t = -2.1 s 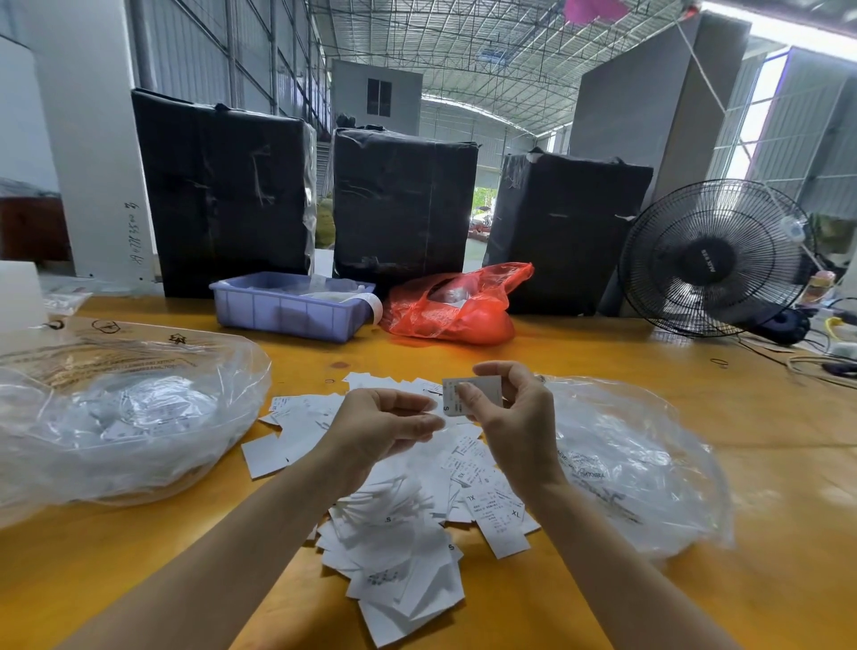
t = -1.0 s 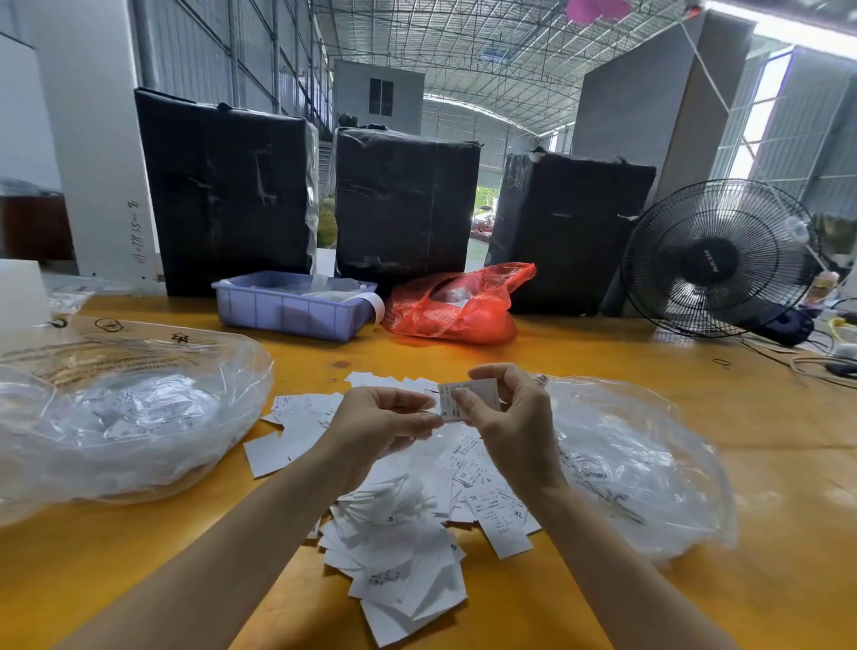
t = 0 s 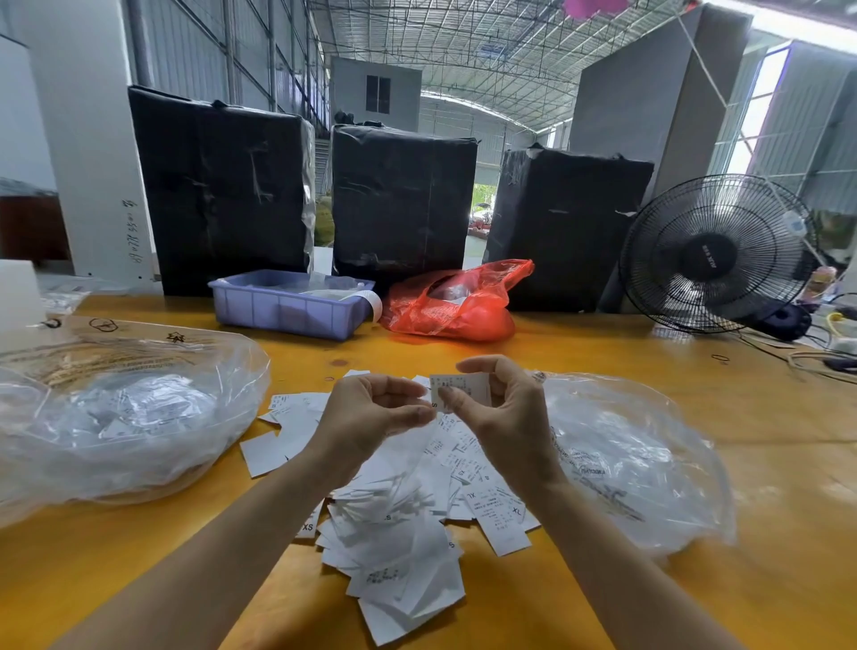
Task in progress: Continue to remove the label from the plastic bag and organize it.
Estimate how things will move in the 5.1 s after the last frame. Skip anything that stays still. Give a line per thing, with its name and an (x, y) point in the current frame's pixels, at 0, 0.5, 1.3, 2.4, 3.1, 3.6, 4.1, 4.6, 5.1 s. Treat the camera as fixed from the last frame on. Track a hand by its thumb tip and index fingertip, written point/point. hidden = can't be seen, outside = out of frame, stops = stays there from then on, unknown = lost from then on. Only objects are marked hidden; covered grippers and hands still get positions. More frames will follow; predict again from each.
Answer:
white printed label: (459, 391) (455, 399) (461, 396) (433, 425) (451, 414) (451, 407) (443, 413) (436, 427) (444, 424)
small clear plastic sleeve: (426, 401) (423, 401) (429, 403) (420, 427) (417, 408) (423, 412) (423, 416) (425, 426) (434, 426)
left hand: (434, 415)/(426, 394) (430, 413)/(422, 393) (436, 419)/(430, 397) (429, 405)/(420, 409) (420, 401)/(411, 392) (434, 416)/(417, 395) (430, 423)/(420, 396) (426, 430)/(420, 404) (441, 426)/(432, 414)
right hand: (438, 390)/(457, 366) (435, 397)/(449, 379) (442, 391)/(451, 376) (422, 427)/(429, 397) (446, 413)/(438, 392) (448, 393)/(444, 381) (444, 406)/(440, 391) (435, 417)/(429, 410) (418, 442)/(437, 396)

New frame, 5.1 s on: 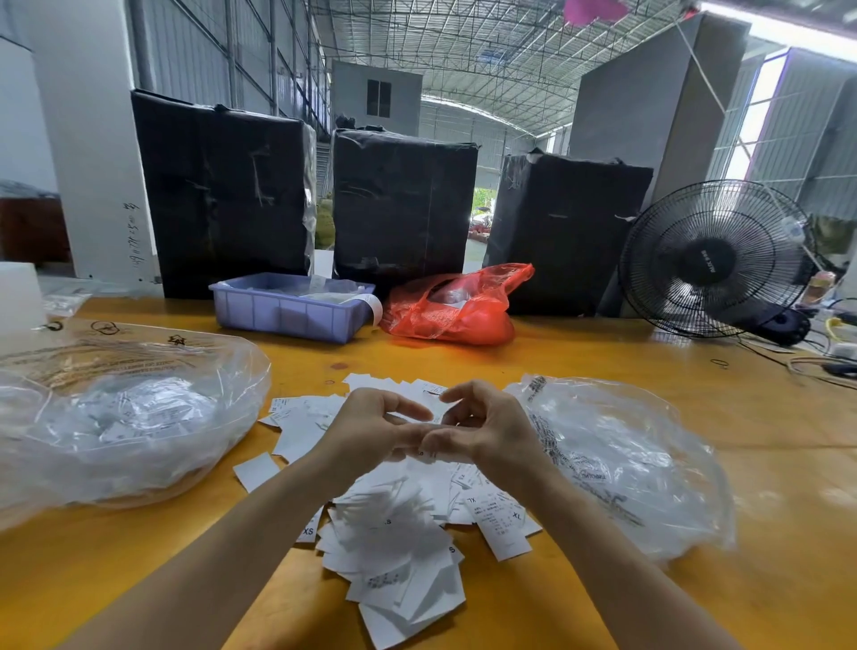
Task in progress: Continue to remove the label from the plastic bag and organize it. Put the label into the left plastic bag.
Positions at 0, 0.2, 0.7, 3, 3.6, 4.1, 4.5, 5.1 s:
small clear plastic sleeve: hidden hidden hidden (538, 378) (433, 434) (399, 407) (387, 402) (416, 430)
left hand: (441, 430)/(432, 418) (442, 432)/(439, 436) (438, 419)/(440, 424) (300, 327)/(278, 327) (434, 433)/(433, 432) (416, 385)/(408, 374) (397, 381)/(400, 376) (418, 421)/(413, 414)
right hand: (418, 446)/(437, 400) (419, 448)/(440, 398) (414, 437)/(448, 373) (537, 380)/(539, 389) (407, 453)/(422, 467) (409, 436)/(404, 442) (458, 501)/(494, 480) (472, 542)/(498, 512)

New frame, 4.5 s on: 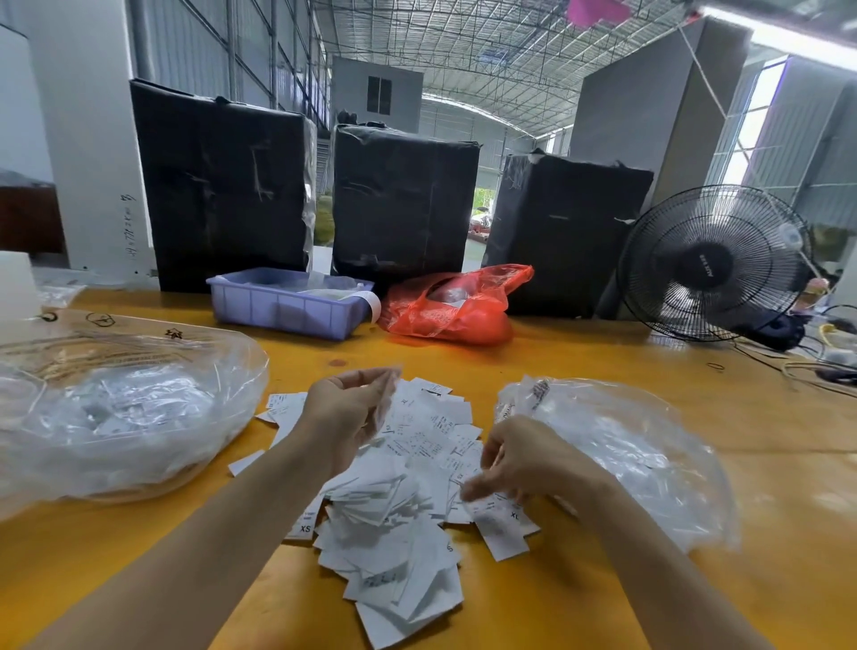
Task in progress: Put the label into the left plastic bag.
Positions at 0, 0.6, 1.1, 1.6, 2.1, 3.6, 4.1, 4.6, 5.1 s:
white printed label: (501, 535) (505, 534) (459, 399) (458, 415) (448, 434) (414, 428) (432, 423) hidden hidden
small clear plastic sleeve: (387, 399) (415, 428) (417, 424) (422, 423) (429, 432) (413, 428) (433, 422) hidden hidden
left hand: (397, 379)/(400, 374) (418, 419)/(412, 412) (424, 436)/(413, 418) (425, 437)/(420, 416) (429, 418)/(427, 415) (430, 389)/(433, 401) (427, 437)/(421, 438) (118, 360)/(114, 366) (260, 352)/(229, 320)
right hand: (457, 500)/(493, 480) (470, 541)/(496, 511) (443, 400)/(452, 413) (440, 419)/(449, 422) (433, 446)/(443, 445) (431, 410)/(425, 394) (453, 396)/(450, 400) (607, 388)/(602, 406) (607, 429)/(615, 440)

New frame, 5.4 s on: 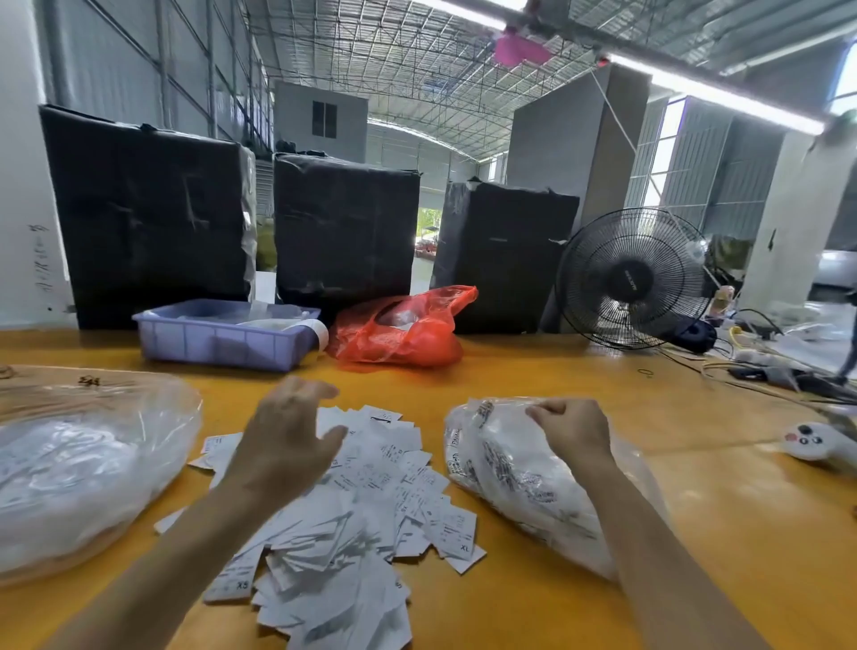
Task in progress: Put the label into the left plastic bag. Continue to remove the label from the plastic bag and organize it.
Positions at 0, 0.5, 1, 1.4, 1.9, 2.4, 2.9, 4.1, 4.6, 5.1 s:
white printed label: (453, 532) (453, 532) (453, 532) (453, 532) (453, 532) (453, 532) (413, 481) hidden (406, 429) (412, 433)
small clear plastic sleeve: (526, 413) (417, 429) (373, 459) (373, 468) (356, 471) (366, 474) (370, 470) (388, 454) (387, 476) (386, 466)
left hand: (347, 425)/(338, 388) (379, 382)/(411, 441) (370, 458)/(367, 458) (380, 455)/(384, 465) (357, 454)/(355, 454) (368, 469)/(358, 456) (377, 477)/(361, 458) (381, 468)/(368, 428) (394, 495)/(383, 463) (387, 459)/(386, 459)
right hand: (530, 408)/(529, 414) (422, 407)/(420, 413) (373, 443)/(371, 452) (357, 463)/(377, 478) (407, 547)/(451, 517) (414, 526)/(423, 491) (421, 448)/(422, 451) (402, 437)/(403, 447) (405, 429)/(406, 439) (420, 418)/(416, 430)

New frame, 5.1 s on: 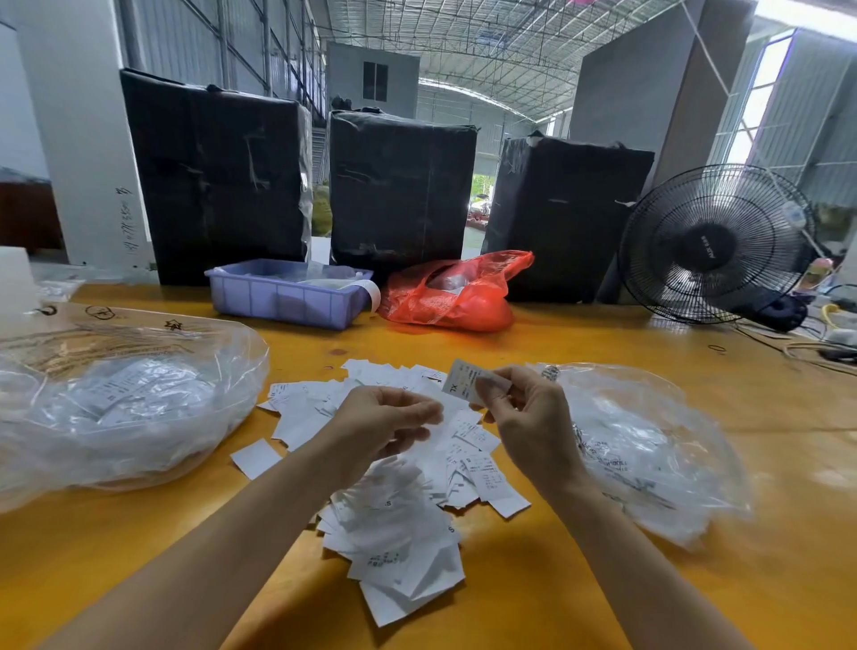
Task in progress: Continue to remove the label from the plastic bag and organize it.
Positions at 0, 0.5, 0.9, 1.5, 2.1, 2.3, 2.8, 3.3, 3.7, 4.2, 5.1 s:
white printed label: (473, 383) (475, 383) (471, 386) (448, 427) (426, 417) (418, 423) (428, 418) hidden hidden hidden hidden
small clear plastic sleeve: (441, 418) (445, 421) (446, 424) (436, 426) (425, 417) (418, 422) (428, 416) hidden hidden hidden hidden
left hand: (442, 411)/(441, 412) (445, 417)/(446, 417) (449, 420)/(449, 421) (436, 392)/(440, 416) (431, 376)/(434, 390) (427, 374)/(436, 384) (425, 413)/(421, 420) (156, 327)/(157, 338) (177, 346)/(143, 333) (360, 355)/(352, 337) (416, 396)/(418, 387)
right hand: (477, 374)/(472, 385) (481, 376)/(476, 386) (477, 380)/(471, 390) (454, 416)/(440, 409) (446, 394)/(443, 380) (437, 404)/(435, 395) (457, 402)/(454, 395) (598, 376)/(591, 369) (594, 431)/(589, 443) (625, 425)/(624, 438) (578, 408)/(609, 434)

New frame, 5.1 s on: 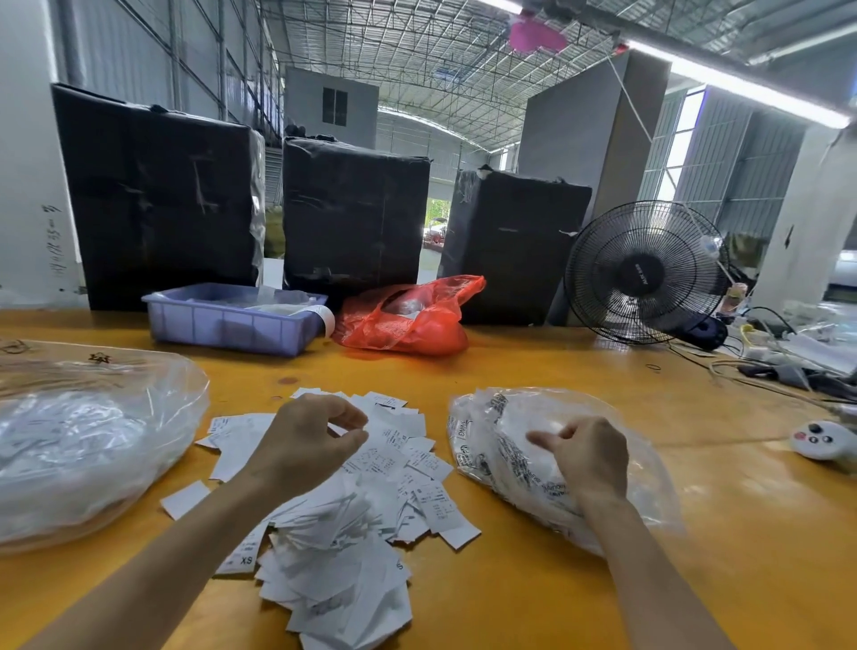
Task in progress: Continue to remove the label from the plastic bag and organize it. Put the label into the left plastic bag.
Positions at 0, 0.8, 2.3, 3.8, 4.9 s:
white printed label: (450, 524) (450, 524) hidden (413, 447) (409, 451)
small clear plastic sleeve: hidden (390, 413) (395, 457) stops
left hand: (365, 427)/(367, 417) (388, 357)/(387, 374) (380, 444)/(378, 450) (398, 453)/(393, 469) (391, 448)/(395, 462)
right hand: (526, 432)/(554, 456) (409, 410)/(400, 414) (401, 460)/(406, 455) (402, 435)/(395, 421) (400, 435)/(395, 420)

